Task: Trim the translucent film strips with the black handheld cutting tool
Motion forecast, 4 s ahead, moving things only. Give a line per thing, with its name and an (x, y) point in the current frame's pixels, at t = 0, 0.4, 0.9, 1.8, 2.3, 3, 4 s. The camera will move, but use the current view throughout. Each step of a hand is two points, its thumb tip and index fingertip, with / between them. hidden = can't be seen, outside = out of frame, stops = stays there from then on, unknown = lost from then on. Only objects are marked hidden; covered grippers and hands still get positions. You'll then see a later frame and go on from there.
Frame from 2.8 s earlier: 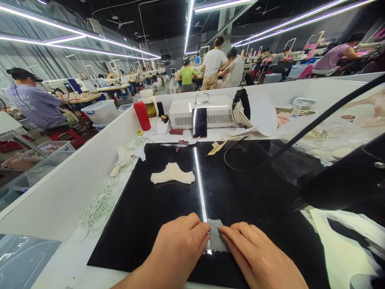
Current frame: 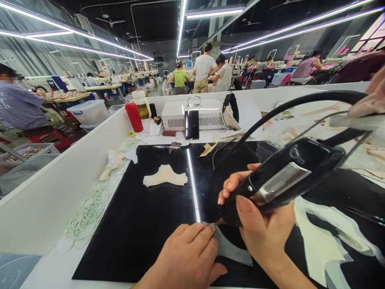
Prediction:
translucent film piece: (223, 242) (223, 243) (221, 242) (222, 242) (223, 243) (222, 242) (237, 258)
black handheld cutting tool: (280, 178) (281, 176) (267, 175) (255, 176) (292, 176) (347, 190) hidden
left hand: (231, 267)/(216, 241) (231, 265)/(215, 241) (232, 267)/(216, 241) (232, 266)/(216, 241) (229, 264)/(216, 243) (228, 267)/(220, 242) (245, 262)/(242, 257)
right hand: (236, 192)/(252, 173) (236, 188)/(254, 169) (231, 187)/(245, 169) (223, 182)/(236, 167) (244, 186)/(257, 169) (276, 198)/(284, 176) (322, 231)/(322, 201)

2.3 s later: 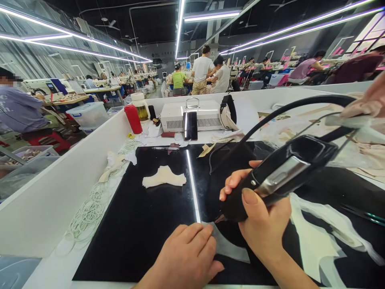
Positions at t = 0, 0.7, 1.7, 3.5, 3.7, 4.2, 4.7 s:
translucent film piece: (221, 242) (220, 241) (235, 257) (207, 246) (207, 246) (191, 258) (186, 259)
black handheld cutting tool: (278, 175) (315, 186) (373, 216) hidden (293, 209) (240, 210) (246, 222)
left hand: (226, 262)/(214, 242) (225, 265)/(217, 241) (241, 260)/(239, 255) (183, 265)/(184, 243) (181, 264)/(183, 251) (176, 254)/(185, 248) (173, 249)/(184, 247)
right hand: (239, 185)/(251, 168) (267, 197)/(276, 175) (309, 226)/(310, 198) unknown

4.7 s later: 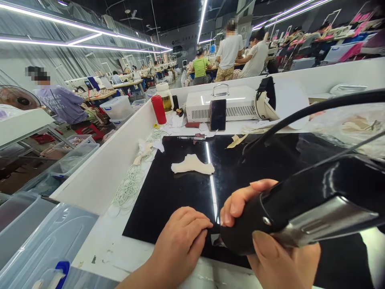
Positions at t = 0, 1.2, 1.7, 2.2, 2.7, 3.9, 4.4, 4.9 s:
translucent film piece: (215, 239) (247, 240) (244, 240) (240, 246) (224, 245) (229, 226) (229, 229) (229, 231)
black handheld cutting tool: (313, 209) (366, 184) (341, 185) (348, 199) (335, 206) outside outside (378, 202)
left hand: (204, 228)/(215, 228) (232, 264)/(246, 223) (232, 275)/(246, 222) (229, 277)/(247, 219) (226, 267)/(247, 230) (240, 259)/(242, 219) (237, 273)/(246, 222) (237, 268)/(246, 221)
right hand: (247, 216)/(256, 191) (285, 195)/(305, 163) (276, 188)/(295, 165) (277, 202)/(292, 177) (260, 208)/(275, 186) (300, 191)/(318, 175) (297, 194)/(318, 177) (296, 206)/(314, 181)

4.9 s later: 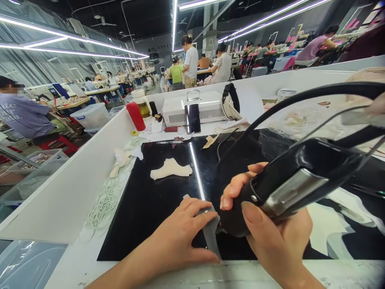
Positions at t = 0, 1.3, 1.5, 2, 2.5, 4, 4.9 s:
translucent film piece: (210, 230) (214, 212) (215, 211) (214, 212) (215, 211) (220, 227) (221, 227)
black handheld cutting tool: (292, 183) (318, 188) (320, 193) (318, 193) (335, 199) (312, 191) (316, 194)
left hand: (217, 265)/(222, 216) (217, 250)/(220, 218) (218, 253)/(222, 219) (215, 251)/(219, 218) (214, 248)/(216, 216) (217, 239)/(227, 233) (216, 262)/(231, 236)
right hand: (244, 196)/(257, 172) (247, 206)/(277, 188) (247, 207)/(280, 186) (248, 210)/(278, 188) (250, 208)/(278, 184) (248, 202)/(274, 182) (249, 202)/(272, 188)

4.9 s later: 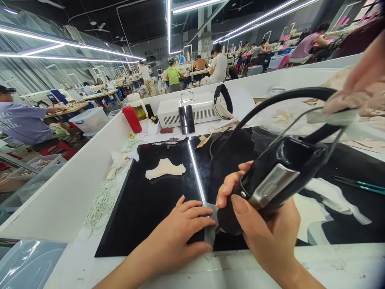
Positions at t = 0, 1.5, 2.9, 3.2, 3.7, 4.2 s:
translucent film piece: (211, 219) (213, 213) (215, 210) (215, 209) (211, 213) (212, 213)
black handheld cutting tool: (272, 181) (297, 161) (300, 153) (292, 156) (287, 155) (283, 142)
left hand: (206, 251)/(220, 227) (216, 245)/(222, 214) (213, 240)/(223, 217) (213, 239)/(223, 217) (210, 227)/(218, 209) (202, 212)/(206, 213)
right hand: (225, 192)/(241, 178) (251, 169)/(269, 153) (252, 160)/(269, 157) (250, 162)/(267, 158) (251, 161)/(268, 157) (262, 184)/(266, 176)

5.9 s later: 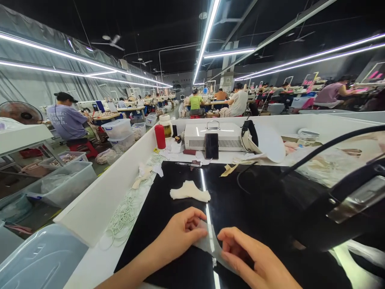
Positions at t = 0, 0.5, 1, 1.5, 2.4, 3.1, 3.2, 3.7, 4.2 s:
translucent film piece: (211, 242) (221, 255) (230, 267) (231, 267) (232, 268) (225, 260) (224, 256) (221, 251) (206, 217)
black handheld cutting tool: (349, 205) (330, 202) (313, 200) (297, 198) (290, 198) (294, 188) (296, 184) (337, 190) (337, 190)
left hand: (206, 232)/(206, 222) (217, 255)/(222, 254) (232, 268)/(232, 261) (232, 269)/(232, 258) (231, 271)/(232, 259) (217, 247)/(222, 239) (212, 243)/(216, 234) (211, 236)/(211, 244) (201, 210)/(198, 211)

